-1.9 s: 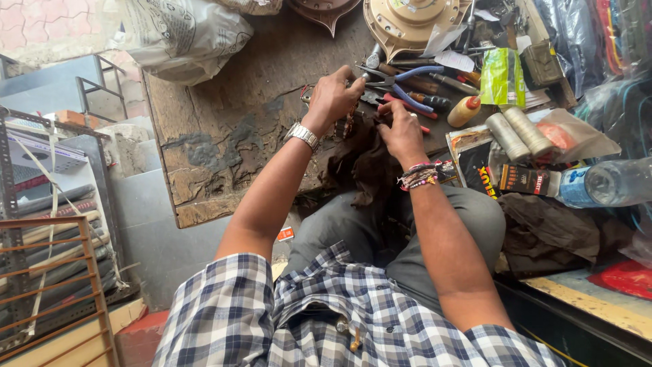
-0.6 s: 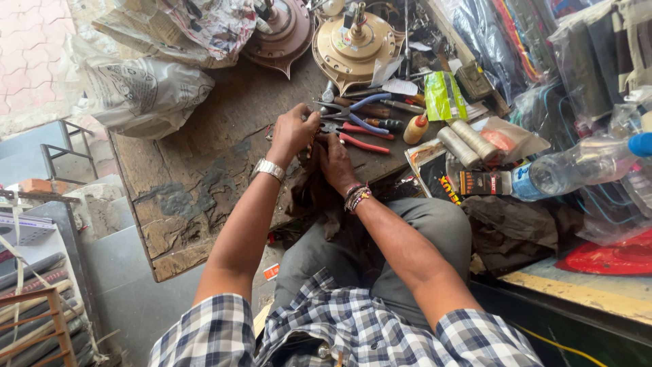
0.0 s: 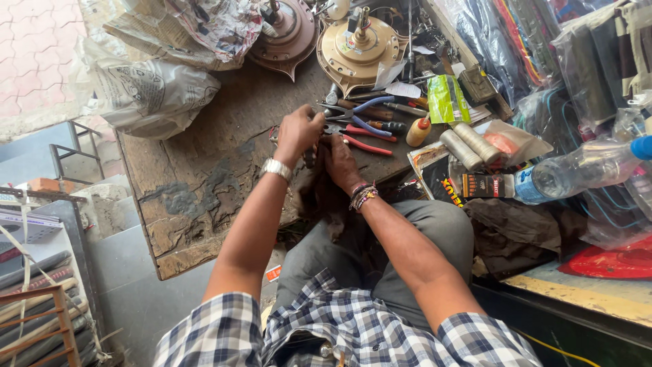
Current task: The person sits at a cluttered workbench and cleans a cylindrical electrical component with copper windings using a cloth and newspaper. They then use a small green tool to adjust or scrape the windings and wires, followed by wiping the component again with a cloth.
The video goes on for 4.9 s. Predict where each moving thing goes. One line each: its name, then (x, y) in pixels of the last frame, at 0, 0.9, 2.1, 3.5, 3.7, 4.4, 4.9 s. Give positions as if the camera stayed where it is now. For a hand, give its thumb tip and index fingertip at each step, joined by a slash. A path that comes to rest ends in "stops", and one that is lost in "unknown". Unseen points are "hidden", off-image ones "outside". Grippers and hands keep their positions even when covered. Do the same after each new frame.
dark brown cloth rag: (325, 194) (328, 196) (325, 202) (210, 151) stops
left hand: (321, 113)/(312, 117) (317, 128)/(310, 126) (319, 118)/(314, 121) (320, 121)/(310, 121) (318, 121)/(309, 121) (318, 118)/(309, 122) (320, 113)/(312, 120)
right hand: (323, 146)/(324, 140) (320, 149)/(324, 145) (330, 159)/(336, 153) (323, 140)/(321, 149) (331, 140)/(331, 147) (335, 143)/(330, 140) (284, 211)/(277, 197)

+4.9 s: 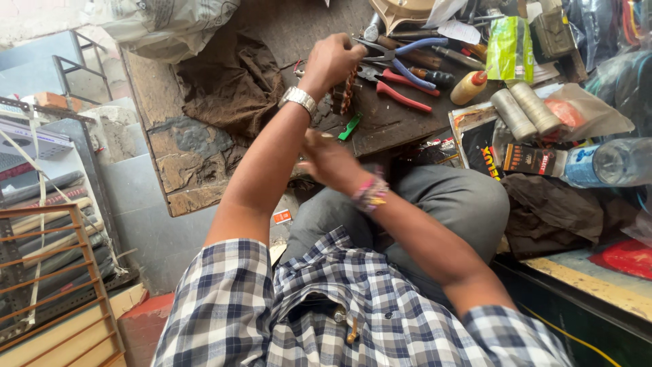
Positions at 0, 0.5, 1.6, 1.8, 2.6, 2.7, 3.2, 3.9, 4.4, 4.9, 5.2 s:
copper-wound fan stator with shaft: (345, 90) (341, 86) (337, 87) (340, 84) (338, 95) (337, 95) (336, 98) (349, 107) (355, 133) stops
dark brown cloth rag: (233, 84) (233, 87) (266, 118) (266, 118) (266, 118) (266, 118) (266, 118) (266, 118) (266, 118) (268, 139) (282, 154)
small green cutter tool: (349, 127) (349, 127) (352, 119) (372, 118) hidden hidden hidden (387, 118) stops
left hand: (362, 48)/(350, 57) (359, 44)/(348, 50) (352, 44)/(342, 54) (346, 42)/(337, 51) (358, 51)/(346, 54) (357, 52)/(346, 55) (358, 54)/(346, 58) (387, 126)/(383, 110) (325, 155)/(311, 125) (279, 170)/(273, 157) (283, 174)/(283, 171)
right hand: (307, 160)/(301, 144) (270, 135)/(269, 111) (357, 151)/(346, 133) (385, 144)/(375, 117) (355, 78)/(355, 90) (354, 80)/(354, 90) (364, 94)/(368, 93) (467, 44)/(408, 59) (408, 73)/(402, 68) (288, 166)/(279, 147) (284, 179)/(279, 178)

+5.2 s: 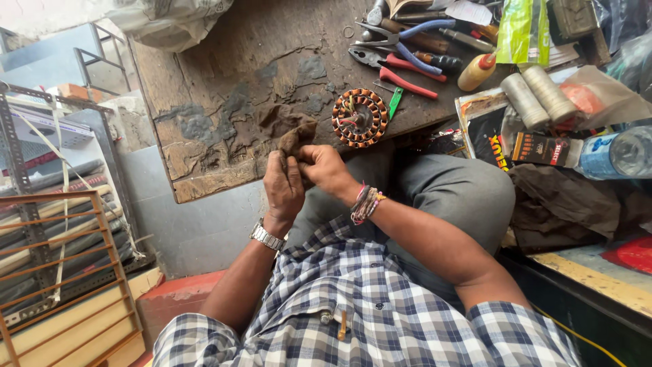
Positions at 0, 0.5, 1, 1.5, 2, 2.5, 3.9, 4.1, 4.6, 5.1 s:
copper-wound fan stator with shaft: (360, 117) (360, 117) (360, 117) (360, 117) (360, 117) (343, 106) (328, 103) (328, 111) (324, 124) (322, 125)
dark brown cloth rag: (290, 136) (294, 130) (303, 156) (282, 157) (214, 123) (226, 132) stops
left hand: (292, 156)/(292, 153) (292, 154)/(291, 153) (310, 163)/(305, 144) (281, 154)/(278, 144) (273, 130)/(257, 106) (324, 140)/(305, 107) (352, 143)/(313, 80) (353, 145)/(312, 82) (355, 144)/(304, 91) (358, 146)/(313, 89)
right hand: (293, 162)/(288, 160) (300, 162)/(303, 159) (301, 170)/(291, 154) (304, 170)/(295, 157) (362, 122)/(372, 95) (353, 93)/(355, 103) (385, 119)/(391, 116) (401, 134)/(408, 130) (384, 176)/(389, 159) (360, 217)/(363, 203)

